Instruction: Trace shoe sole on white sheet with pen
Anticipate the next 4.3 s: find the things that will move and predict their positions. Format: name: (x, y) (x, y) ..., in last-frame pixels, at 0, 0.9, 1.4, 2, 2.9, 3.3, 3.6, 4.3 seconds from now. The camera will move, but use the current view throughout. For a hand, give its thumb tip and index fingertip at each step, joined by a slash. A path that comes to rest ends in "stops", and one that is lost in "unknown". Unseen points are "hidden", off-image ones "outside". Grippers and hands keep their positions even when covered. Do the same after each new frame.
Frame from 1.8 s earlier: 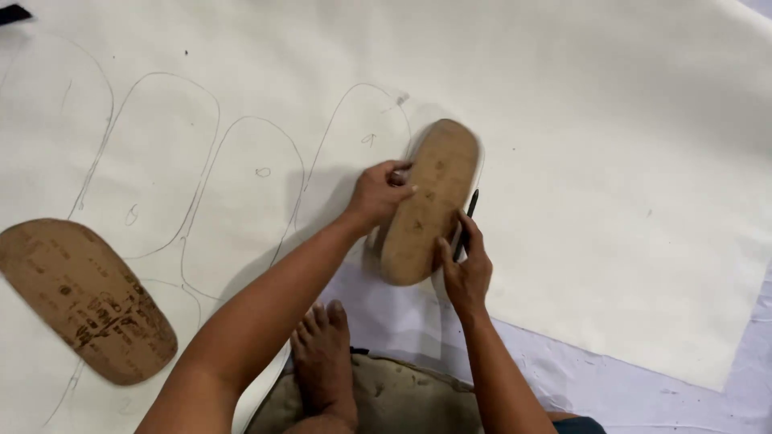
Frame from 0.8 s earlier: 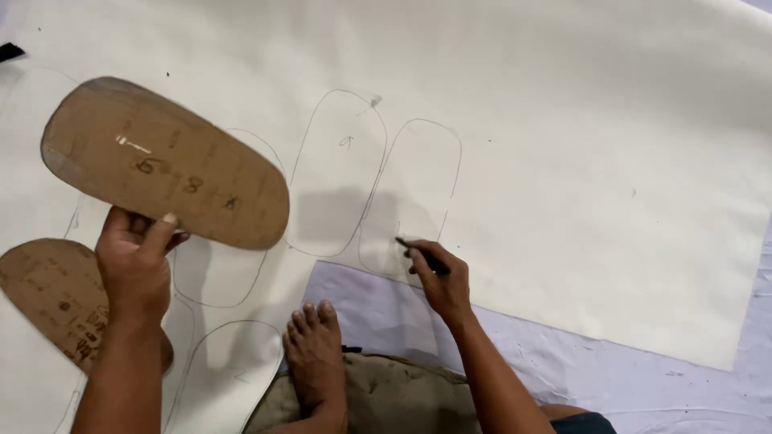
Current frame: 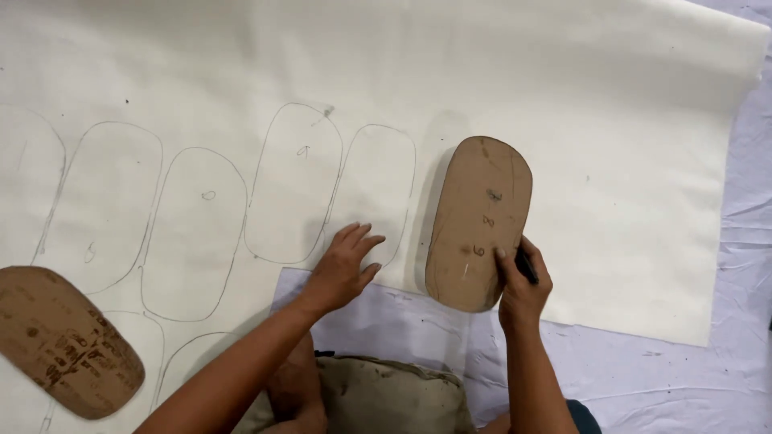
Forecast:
light brown cardboard sole template: (479, 223) (443, 222) stops
black pen: (525, 264) (482, 262) (507, 251) (435, 194) (457, 304) (421, 252) (421, 288) (511, 222)
left hand: (376, 267)/(382, 240) (401, 266)/(405, 230) (437, 269)/(447, 232) (441, 267)/(445, 220) (432, 251)/(442, 223) (443, 212)/(446, 214) (444, 247)/(451, 220) (434, 247)/(451, 220)
right hand: (498, 250)/(517, 236) (452, 272)/(472, 247) (505, 246)/(500, 234) (420, 190)/(428, 193) (446, 299)/(448, 297) (419, 251)/(418, 233) (413, 289)/(413, 276) (504, 227)/(501, 210)

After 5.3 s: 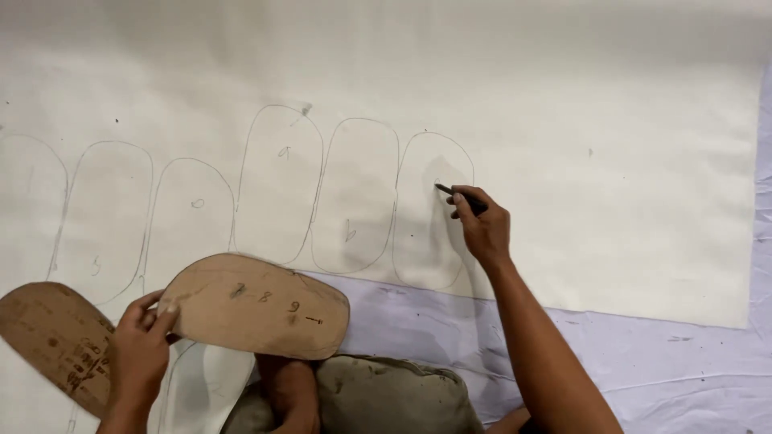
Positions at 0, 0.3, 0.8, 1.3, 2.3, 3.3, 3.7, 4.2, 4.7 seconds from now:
light brown cardboard sole template: (253, 306) (211, 276) (515, 155) (520, 215) (513, 220) stops
black pen: (461, 197) (462, 183) (551, 266) (566, 244) (567, 259) (567, 262) (605, 257) (502, 200) (560, 153)
left hand: (172, 305)/(166, 294) (131, 287)/(124, 262) (564, 262)/(584, 280) (452, 258)/(464, 222) (470, 263)/(474, 224) (465, 265)/(474, 229) (502, 265)/(524, 230) (527, 267)/(528, 235) (515, 267)/(524, 228)
right hand: (457, 197)/(454, 190) (460, 184)/(456, 178) (580, 276)/(545, 259) (538, 250)/(554, 232) (537, 273)/(551, 252) (537, 274)/(549, 257) (590, 252)/(597, 237) (497, 192)/(502, 199) (555, 148)/(555, 151)

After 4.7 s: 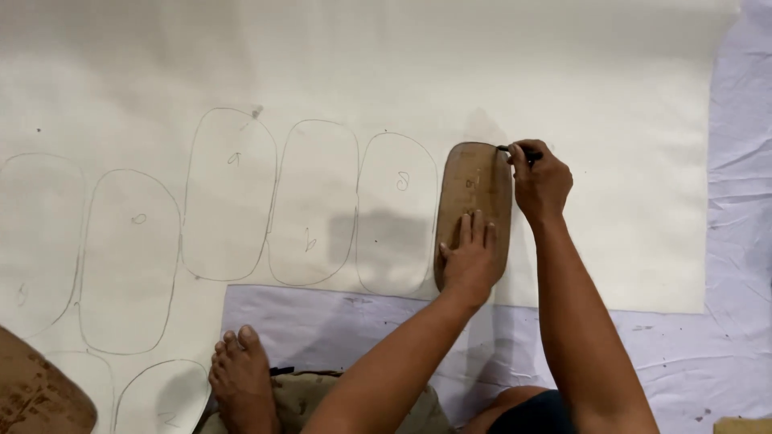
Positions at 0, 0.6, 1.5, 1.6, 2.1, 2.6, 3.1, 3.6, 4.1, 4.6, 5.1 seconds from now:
light brown cardboard sole template: (474, 217) (473, 221) (474, 219) (476, 219) (486, 222) (247, 174) (284, 168) (559, 234) (551, 233) stops
black pen: (520, 152) (480, 301) (534, 282) (547, 254) (525, 251) (506, 277) (507, 280) (617, 278) (615, 267) (624, 279) (604, 281)
left hand: (483, 267)/(490, 227) (476, 227)/(475, 233) (473, 250)/(487, 231) (469, 250)/(488, 228) (468, 212)/(452, 192) (234, 205)/(225, 200) (292, 206)/(267, 194) (543, 211)/(550, 227) (516, 255)/(519, 210) stops
right hand: (514, 146)/(515, 149) (475, 298)/(471, 296) (530, 277)/(525, 275) (541, 250)/(538, 244) (502, 262)/(514, 241) (494, 273)/(493, 269) (498, 274)/(495, 272) (593, 272)/(606, 254) (587, 265)/(604, 254) (596, 277)/(615, 265) (575, 284)/(592, 270)

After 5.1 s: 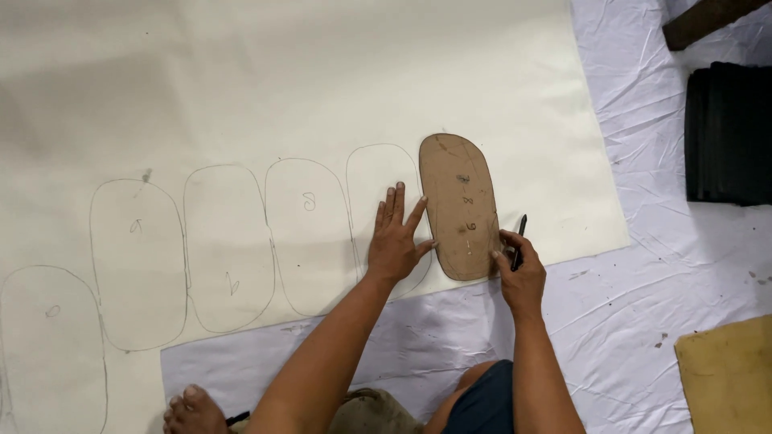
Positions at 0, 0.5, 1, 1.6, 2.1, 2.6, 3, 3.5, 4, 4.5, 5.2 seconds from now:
light brown cardboard sole template: (460, 207) (461, 204) (460, 207) (460, 208) (460, 209) (461, 209) (464, 211) (464, 209) (460, 208) (460, 204) (270, 225)
black pen: (519, 242) (519, 242) (519, 244) (459, 180) (438, 133) (509, 182) (485, 269) (449, 246) (512, 266) (502, 237) (511, 229)
left hand: (437, 241)/(424, 196) (438, 242)/(426, 196) (439, 248)/(427, 199) (467, 229)/(460, 202) (466, 227)/(465, 193) (459, 239)/(459, 191) (473, 221)/(470, 191) (458, 187)/(462, 180) (451, 210)/(459, 184) (447, 174)/(414, 131) (201, 224)/(190, 222)
right hand: (494, 252)/(506, 234) (497, 254)/(506, 234) (497, 253)/(506, 234) (450, 174)/(454, 170) (426, 128)/(434, 136) (502, 176)/(507, 182) (472, 272)/(468, 264) (441, 241)/(445, 224) (508, 263)/(504, 263) (480, 260)/(488, 231) (502, 219)/(504, 222)

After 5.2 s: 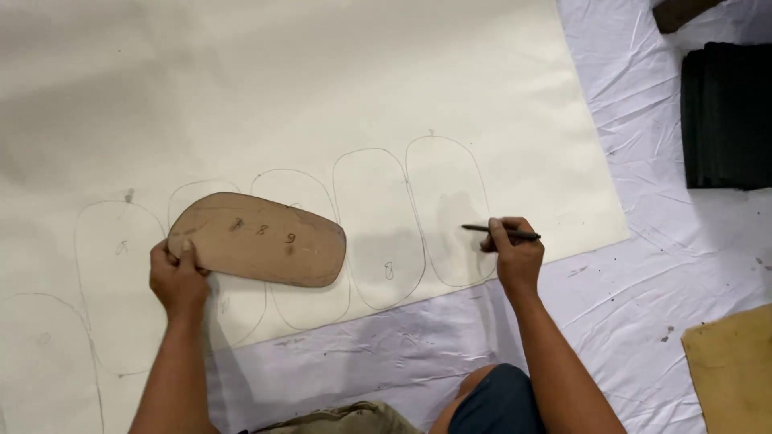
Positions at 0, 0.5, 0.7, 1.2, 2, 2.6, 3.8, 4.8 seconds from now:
light brown cardboard sole template: (257, 240) (281, 238) (331, 194) (537, 220) (526, 187) stops
black pen: (501, 231) (484, 194) (520, 219) (602, 255) (578, 250) (574, 247) (578, 253) (594, 262)
left hand: (184, 244)/(174, 242) (216, 256)/(204, 250) (291, 212)/(276, 201) (492, 279)/(499, 232) (505, 212)/(495, 164) (493, 179)/(476, 120) (512, 197)/(524, 166) (531, 243)/(540, 190)
right hand: (491, 221)/(493, 224) (474, 194)/(469, 189) (509, 210)/(502, 202) (567, 253)/(594, 236) (554, 249)/(571, 235) (541, 246)/(565, 231) (557, 249)/(569, 238) (594, 252)/(598, 244)

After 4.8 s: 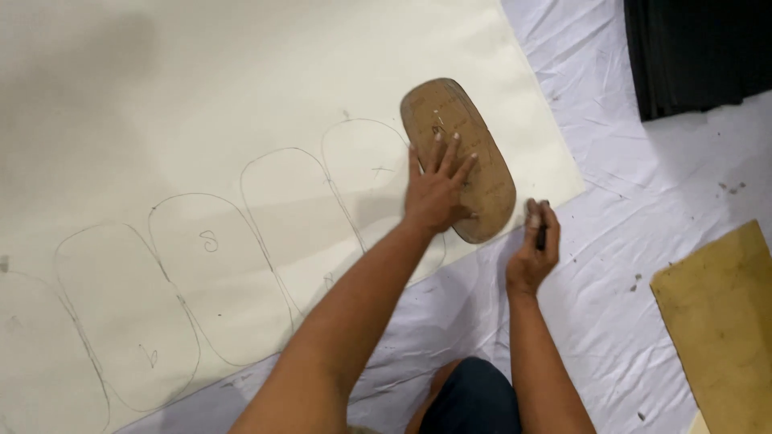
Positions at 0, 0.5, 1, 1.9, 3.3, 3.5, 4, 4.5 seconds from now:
light brown cardboard sole template: (458, 160) (459, 161) (456, 164) (457, 163) (460, 157) (459, 162) (271, 144) outside
black pen: (540, 227) (442, 112) (424, 65) (507, 255) (530, 187) (510, 206) (528, 232) (504, 206)
left hand: (475, 215)/(476, 155) (481, 193)/(478, 153) (479, 200)/(477, 152) (467, 208)/(471, 155) (468, 177)/(457, 125) (439, 145)/(399, 92) (245, 82)/(217, 37) outside
right hand: (538, 217)/(543, 205) (428, 109)/(439, 119) (412, 65)/(421, 72) (495, 249)/(499, 245) (512, 193)/(521, 170) (479, 214)/(501, 188) (525, 224)/(521, 217) (502, 201)/(502, 202)

